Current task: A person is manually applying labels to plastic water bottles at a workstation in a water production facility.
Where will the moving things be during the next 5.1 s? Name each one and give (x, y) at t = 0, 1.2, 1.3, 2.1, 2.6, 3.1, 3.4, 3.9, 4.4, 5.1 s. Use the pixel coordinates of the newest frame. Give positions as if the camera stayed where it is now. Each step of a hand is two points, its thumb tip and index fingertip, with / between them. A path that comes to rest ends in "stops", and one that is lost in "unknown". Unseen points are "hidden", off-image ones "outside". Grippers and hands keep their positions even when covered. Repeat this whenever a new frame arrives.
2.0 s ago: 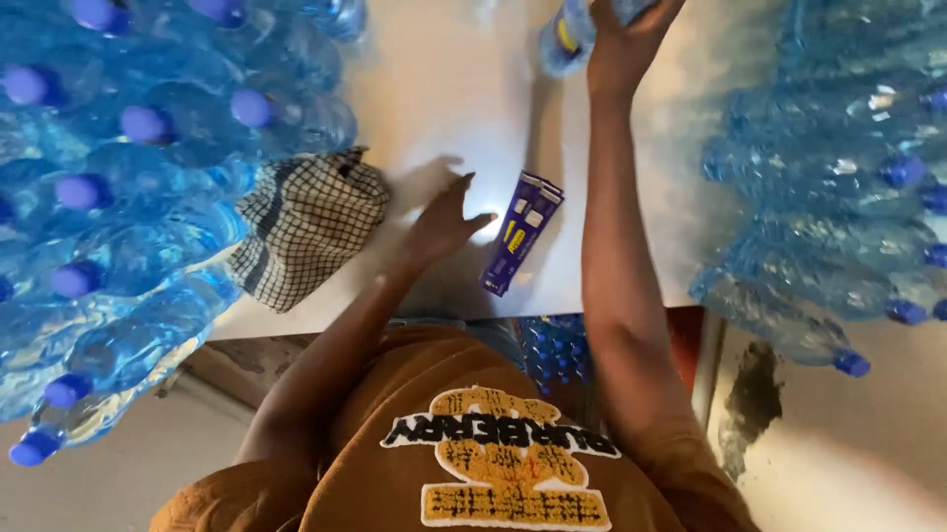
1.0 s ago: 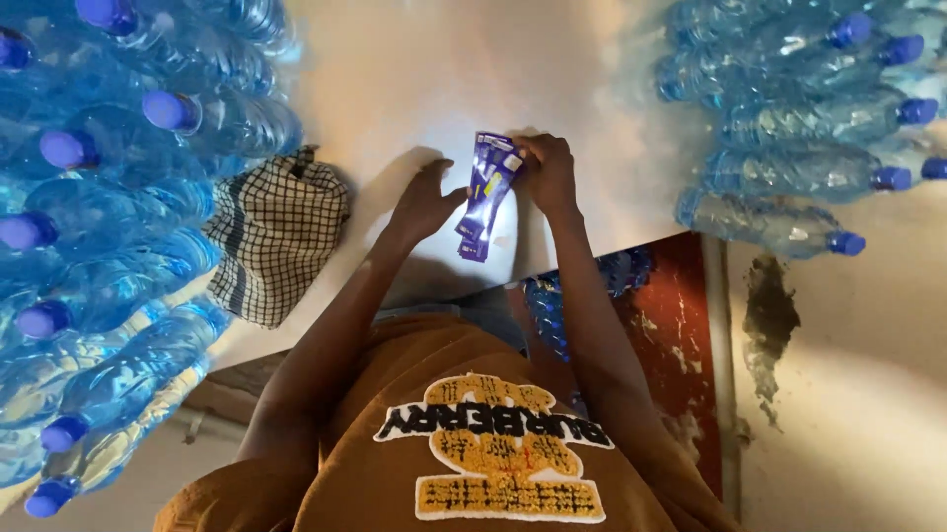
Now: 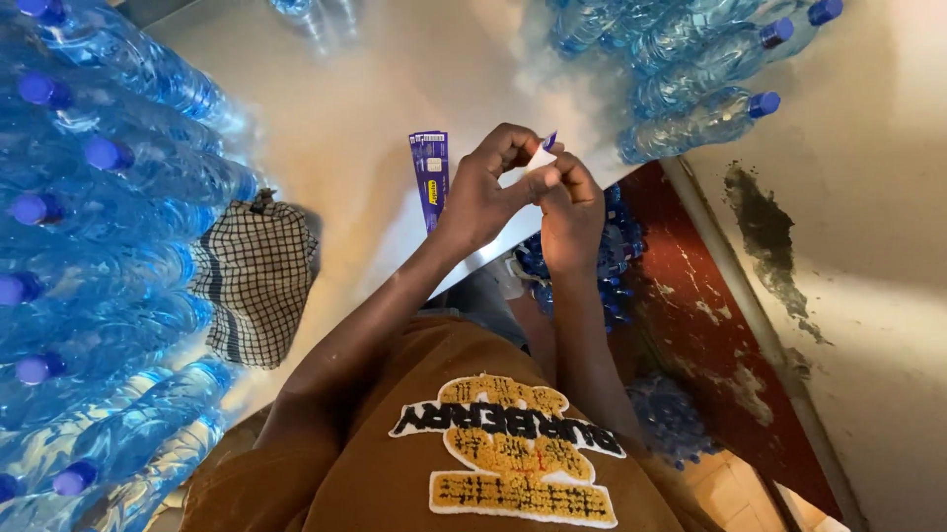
clear water bottle with blue cap: (695, 126) (695, 126) (695, 126) (695, 126) (695, 126) (683, 122) (526, 132) (514, 141) (515, 132) (495, 141)
purple bottle label: (539, 160) (626, 235) (610, 246) (509, 35) (589, 219) (607, 267) (530, 211) (503, 206) (504, 194) (486, 198)
left hand: (551, 169)/(542, 152) (562, 258)/(559, 241) (599, 234)/(607, 206) (483, 109)/(487, 108) (590, 247)/(584, 197) (665, 169)/(652, 119) (539, 158)/(513, 152) (500, 194)/(488, 185) (494, 187)/(474, 178) (467, 177)/(454, 189)
right hand: (548, 169)/(538, 175) (651, 243)/(649, 237) (626, 239)/(623, 241) (524, 305)/(533, 301) (595, 265)/(606, 262) (648, 280)/(647, 280) (592, 223)/(591, 226) (533, 210)/(531, 211) (542, 196)/(542, 193) (516, 183)/(507, 178)

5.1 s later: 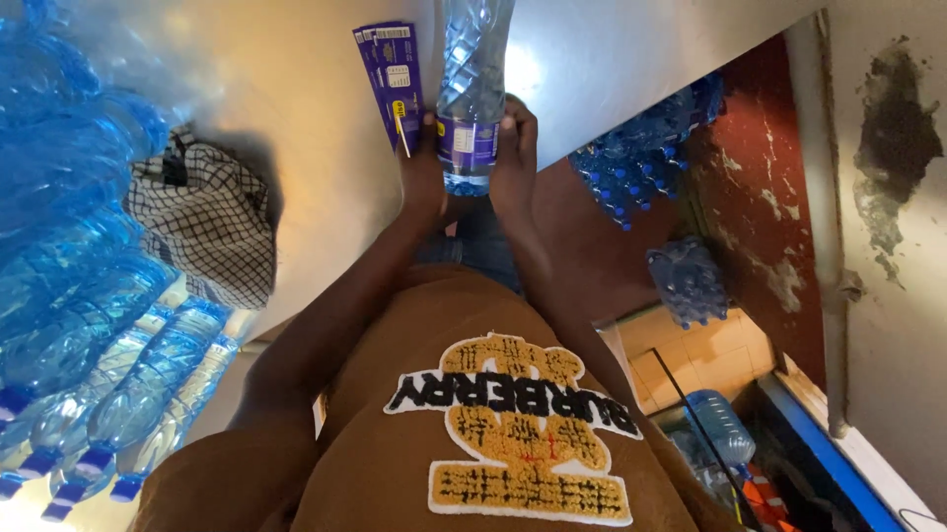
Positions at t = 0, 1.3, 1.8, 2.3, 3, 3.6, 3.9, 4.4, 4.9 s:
clear water bottle with blue cap: (473, 66) outside outside hidden hidden outside stops
purple bottle label: (468, 143) (446, 136) hidden hidden hidden hidden hidden outside outside
purple bottle label: (394, 89) (394, 89) (394, 89) (400, 111) (392, 190) (484, 242) (493, 289) (808, 319) (523, 269)
white label backing strip: hidden hidden hidden hidden hidden hidden hidden (526, 289) (522, 255)
left hand: (442, 104)/(431, 105) (483, 170)/(405, 77) outside outside (436, 107)/(454, 78) (516, 217)/(516, 171) (520, 196)/(516, 200) (513, 252)/(507, 233) (607, 274)/(623, 267)
right hand: (512, 119)/(504, 99) (506, 26)/outside (191, 24)/outside (410, 64)/(412, 21) (459, 112)/(451, 94) (502, 194)/(500, 176) (548, 223)/(542, 208) (845, 352)/(850, 342) (609, 286)/(627, 259)

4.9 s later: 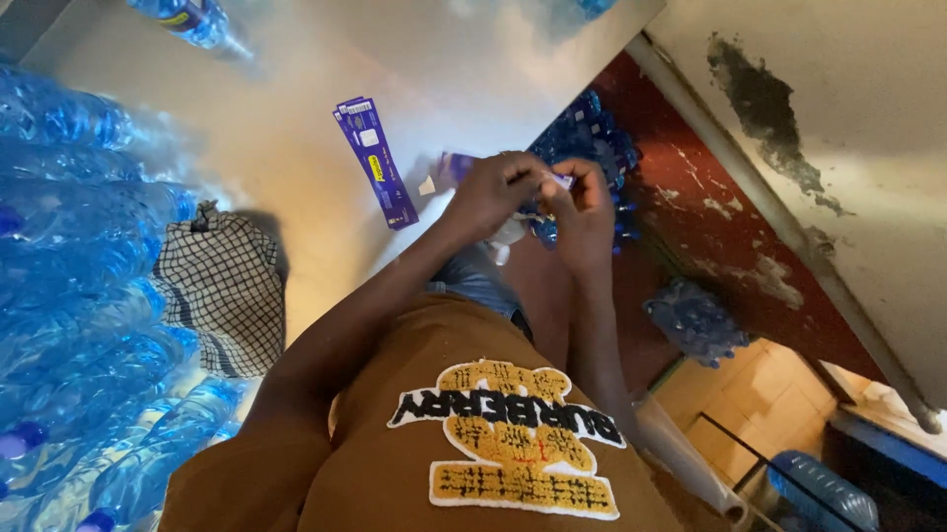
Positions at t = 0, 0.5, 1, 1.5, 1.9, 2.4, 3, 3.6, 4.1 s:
clear water bottle with blue cap: outside outside outside (479, 19) (443, 59) (447, 65) (444, 79) (411, 95) (421, 100)
purple bottle label: (471, 170) (443, 36) (600, 107) (504, 103) (435, 135) (445, 123) (440, 126) (418, 138) (409, 131)
white label backing strip: (498, 262) (489, 241) hidden hidden hidden hidden hidden hidden hidden
left hand: (544, 178)/(555, 172) (472, 93)/(467, 73) unknown
right hand: (548, 183)/(559, 171) (531, 235)/(534, 236) (600, 160)/(608, 156) (586, 112)/(573, 103) (491, 130)/(482, 136) (491, 127)/(487, 142) (478, 121)/(474, 131) (436, 128)/(422, 118) (434, 72)/(409, 82)

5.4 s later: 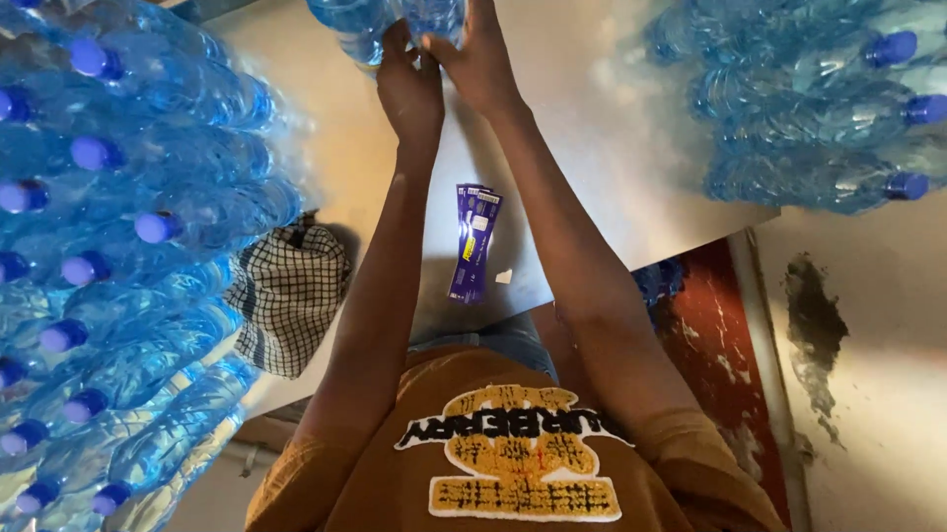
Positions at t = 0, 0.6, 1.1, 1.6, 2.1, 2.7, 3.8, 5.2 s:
clear water bottle with blue cap: (348, 21) (374, 43) (362, 10) (394, 5) outside outside stops
clear water bottle with blue cap: (434, 18) (439, 41) (433, 6) outside outside outside (539, 4) (539, 4)
purple bottle label: hidden hidden hidden (460, 39) (493, 34) hidden (521, 24) (521, 24)
purple bottle label: (473, 244) (485, 252) (519, 252) (516, 225) (536, 215) (575, 202) (652, 394) (681, 405)
left hand: (424, 42)/(406, 19) (414, 138)/(374, 118) (407, 82)/outside (435, 75)/outside (472, 58)/outside (481, 52)/outside (696, 363)/(691, 350) (690, 391)/(679, 376)
right hand: (424, 40)/outside (505, 211)/(498, 208) (563, 234)/(558, 223) (557, 206)/(548, 201) (581, 215)/(569, 210) (623, 209)/(622, 205) (685, 353)/(670, 364) (677, 371)/(670, 365)

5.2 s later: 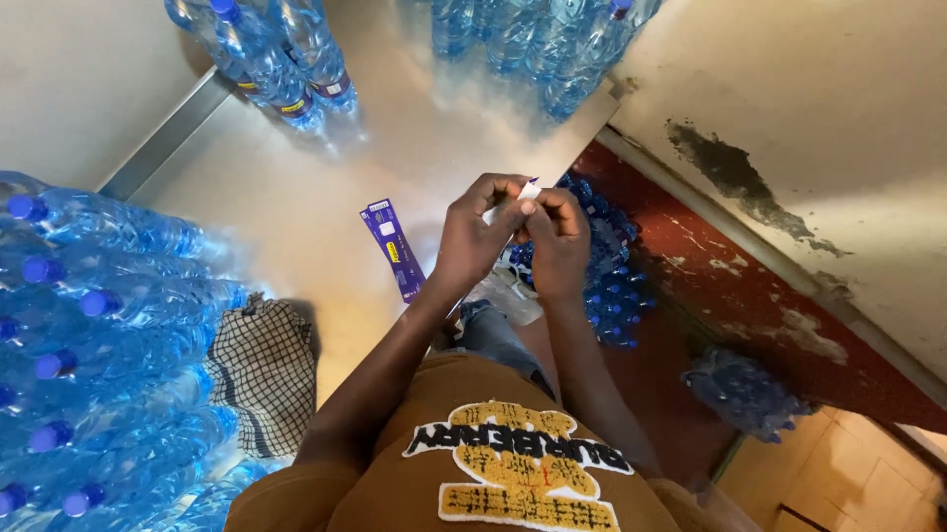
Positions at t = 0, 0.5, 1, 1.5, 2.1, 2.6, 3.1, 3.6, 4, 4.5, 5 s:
clear water bottle with blue cap: (584, 71) (584, 71) (584, 71) (584, 71) (584, 71) (584, 71) (584, 71) (608, 57) (481, 144) (458, 155) (461, 157)
purple bottle label: (518, 204) (504, 237) (498, 241) (504, 229) (624, 266) (520, 235) (508, 167) (566, 232) (508, 234) (458, 217) (459, 212)
left hand: (527, 197)/(517, 195) (515, 200)/(504, 173) (508, 196)/(512, 187) (505, 197)/(498, 198) (550, 270)/(549, 242) (499, 209)/(509, 206) (533, 220)/(527, 199) (613, 94)/(584, 53) (501, 150)/(480, 149) (456, 209)/(441, 201) (446, 190)/(439, 198)
right hand: (527, 201)/(527, 205) (537, 212)/(532, 213) (520, 216)/(514, 217) (532, 213)/(528, 216) (650, 263)/(649, 257) (589, 249)/(589, 247) (545, 228)/(545, 229) (596, 232)/(594, 229) (564, 216)/(563, 219) (506, 209)/(505, 217) (509, 210)/(507, 217)

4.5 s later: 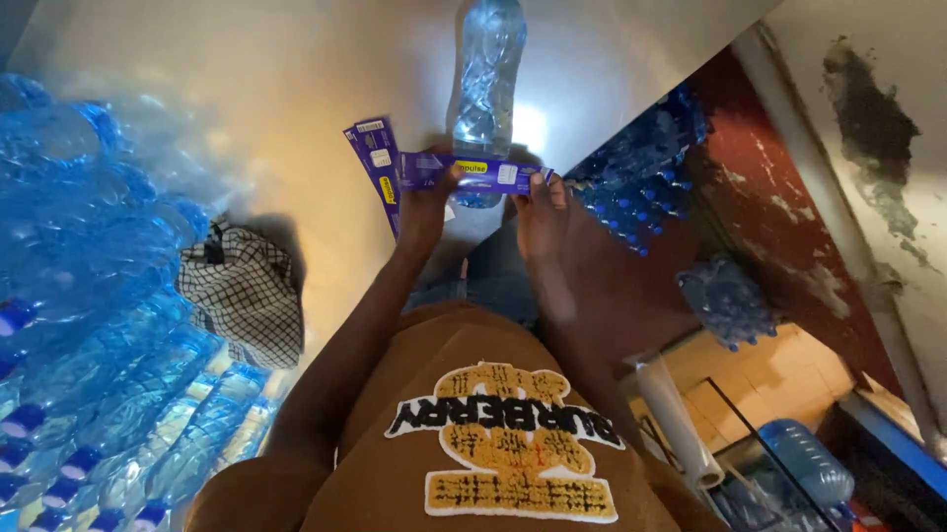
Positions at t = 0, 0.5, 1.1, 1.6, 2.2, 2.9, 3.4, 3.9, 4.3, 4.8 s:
clear water bottle with blue cap: (487, 92) (491, 90) (478, 93) (456, 99) (477, 131) (403, 121) (217, 7) (237, 27) stops
purple bottle label: (472, 174) (476, 158) (465, 154) (452, 166) (458, 195) hidden hidden hidden hidden (240, 120)
purple bottle label: (382, 173) (382, 173) (382, 173) (382, 173) (382, 173) (382, 173) (393, 192) (387, 187) (406, 158) (459, 189)
left hand: (470, 175)/(452, 148) (461, 142)/(450, 144) (441, 141)/(436, 144) (433, 160)/(440, 156) (431, 161)/(423, 160) (444, 187)/(402, 106) outside (301, 90)/(236, 68) (396, 155)/(394, 113) (470, 225)/(459, 194)
right hand: (540, 170)/(536, 178) (544, 164)/(539, 174) (512, 152)/(508, 159) (465, 150)/(467, 112) (498, 97)/(466, 97) (399, 159)/(422, 78) (377, 156)/(397, 110) (370, 134)/(355, 126) (426, 158)/(401, 144) (472, 196)/(460, 200)

